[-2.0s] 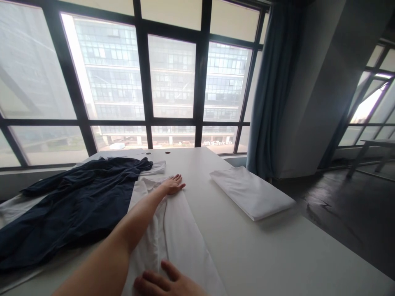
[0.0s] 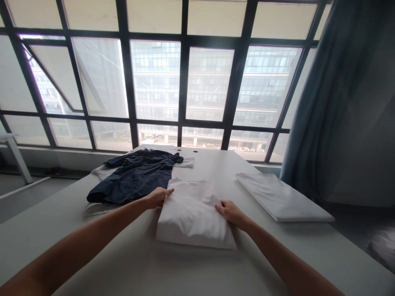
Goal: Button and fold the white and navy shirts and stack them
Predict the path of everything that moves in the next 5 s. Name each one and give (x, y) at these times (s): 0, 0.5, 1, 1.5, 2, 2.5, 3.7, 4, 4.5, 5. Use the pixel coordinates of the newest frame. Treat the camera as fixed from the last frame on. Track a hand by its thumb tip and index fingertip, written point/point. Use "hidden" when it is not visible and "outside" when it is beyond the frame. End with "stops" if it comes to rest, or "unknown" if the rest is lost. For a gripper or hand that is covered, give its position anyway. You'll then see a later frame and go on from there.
white shirt: (195, 214) (194, 213) (193, 216) (191, 215) (191, 215) (191, 215) (200, 238) (196, 239) (185, 228) (185, 228)
left hand: (178, 191)/(173, 198) (172, 195)/(166, 191) (170, 228)/(167, 221) (172, 231)/(176, 216) (183, 229)/(184, 211) (168, 214)/(170, 204) (167, 210)/(168, 209) (169, 213)/(171, 208) (180, 234)/(179, 212) (173, 222)/(169, 208)
right hand: (213, 205)/(213, 210) (216, 207)/(221, 199) (223, 229)/(223, 210) (219, 216)/(219, 197) (194, 225)/(197, 207) (202, 220)/(205, 205) (230, 206)/(233, 210) (220, 208)/(218, 201) (193, 196)/(194, 190) (192, 218)/(192, 205)

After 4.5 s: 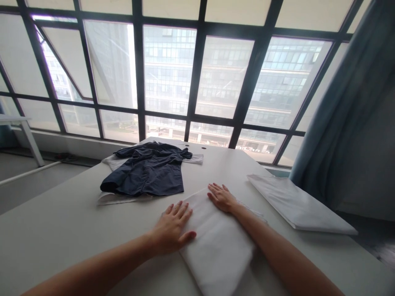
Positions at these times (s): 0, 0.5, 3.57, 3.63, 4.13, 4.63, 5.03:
white shirt: (216, 234) (216, 234) (297, 204) (297, 202) (305, 202) (302, 201) (302, 204)
left hand: (197, 233)/(193, 210) (188, 220)/(182, 204) (187, 203)/(189, 198) stops
right hand: (206, 195)/(206, 187) (207, 218)/(206, 203) (293, 185)/(302, 182) (298, 183)/(309, 182) (273, 192)/(274, 193) (264, 191)/(270, 191) (254, 192)/(258, 186)

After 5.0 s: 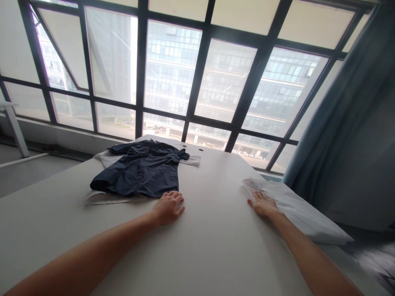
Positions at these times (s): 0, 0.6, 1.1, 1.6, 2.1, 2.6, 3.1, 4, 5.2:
navy shirt: (143, 169) (143, 169) (147, 167) (183, 244) (188, 237) (193, 225) (191, 210) (197, 222) (200, 220)
left hand: (183, 207)/(184, 201) (177, 194)/(176, 188) (187, 169)/(185, 171) (182, 204)/(181, 204) (168, 198)/(167, 189) (165, 172)/(161, 171) (162, 158)/(162, 158) (180, 188)/(182, 180) (141, 229)/(140, 226)
right hand: (249, 198)/(253, 191) (230, 205)/(227, 198) (225, 211)/(220, 208) (221, 210)/(219, 201) (226, 210)/(225, 203) (232, 218)/(234, 214) (226, 189)/(228, 186) (220, 191)/(219, 187) (254, 222)/(253, 231)

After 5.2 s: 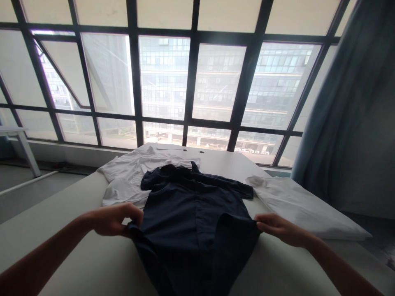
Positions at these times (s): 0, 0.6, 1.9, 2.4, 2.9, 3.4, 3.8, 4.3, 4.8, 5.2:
navy shirt: (196, 226) (199, 236) (199, 236) (199, 236) (197, 240) (196, 234) (190, 222) stops
left hand: (137, 240)/(137, 237) (153, 245)/(154, 239) (163, 256)/(177, 225) (158, 244)/(166, 226) (145, 198)/(147, 192) (164, 189)/(160, 192) (194, 196)/(192, 198) (196, 193)/(194, 197) (199, 192)/(196, 198) (199, 192)/(197, 197)
right hand: (255, 223)/(256, 233) (259, 230)/(255, 234) (242, 227)/(238, 217) (244, 226)/(243, 227) (251, 210)/(249, 207) (224, 199)/(227, 203) (195, 202)/(200, 201) (198, 191)/(198, 192) (199, 193)/(200, 196) (199, 195)/(200, 195)

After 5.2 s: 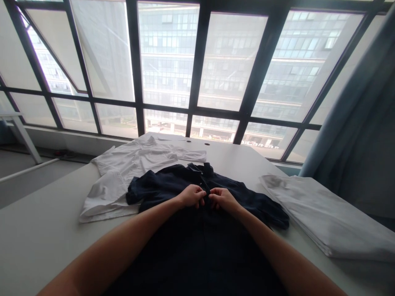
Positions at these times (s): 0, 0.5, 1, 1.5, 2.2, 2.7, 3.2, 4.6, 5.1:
left hand: (208, 193)/(205, 199) (208, 192)/(205, 200) (211, 192)/(202, 201) (205, 195)/(202, 200) (203, 197)/(206, 190) (199, 185)/(202, 185) (201, 182)/(201, 187) (203, 181)/(203, 186) (201, 181)/(201, 176)
right hand: (207, 196)/(208, 195) (208, 193)/(206, 195) (204, 197)/(205, 197) (209, 197)/(209, 199) (208, 192)/(207, 194) (204, 185)/(206, 187) stops

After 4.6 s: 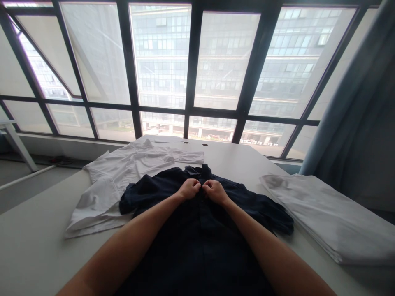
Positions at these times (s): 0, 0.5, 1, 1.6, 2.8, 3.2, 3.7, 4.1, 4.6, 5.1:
left hand: (201, 185)/(201, 190) (199, 185)/(198, 179) (198, 183)/(195, 186) (191, 174)/(187, 168) (188, 177)/(191, 176) (201, 176)/(202, 172) (207, 187)/(209, 186) (211, 188)/(208, 188) (211, 186)/(209, 187) (195, 174)/(195, 175)
right hand: (204, 186)/(203, 189) (203, 186)/(203, 188) (202, 177)/(199, 170) (207, 183)/(209, 188) (223, 185)/(220, 181) (218, 184)/(217, 176) (218, 179)/(220, 173) (215, 178)/(214, 171) (212, 178)/(212, 178) (210, 181)/(206, 174)

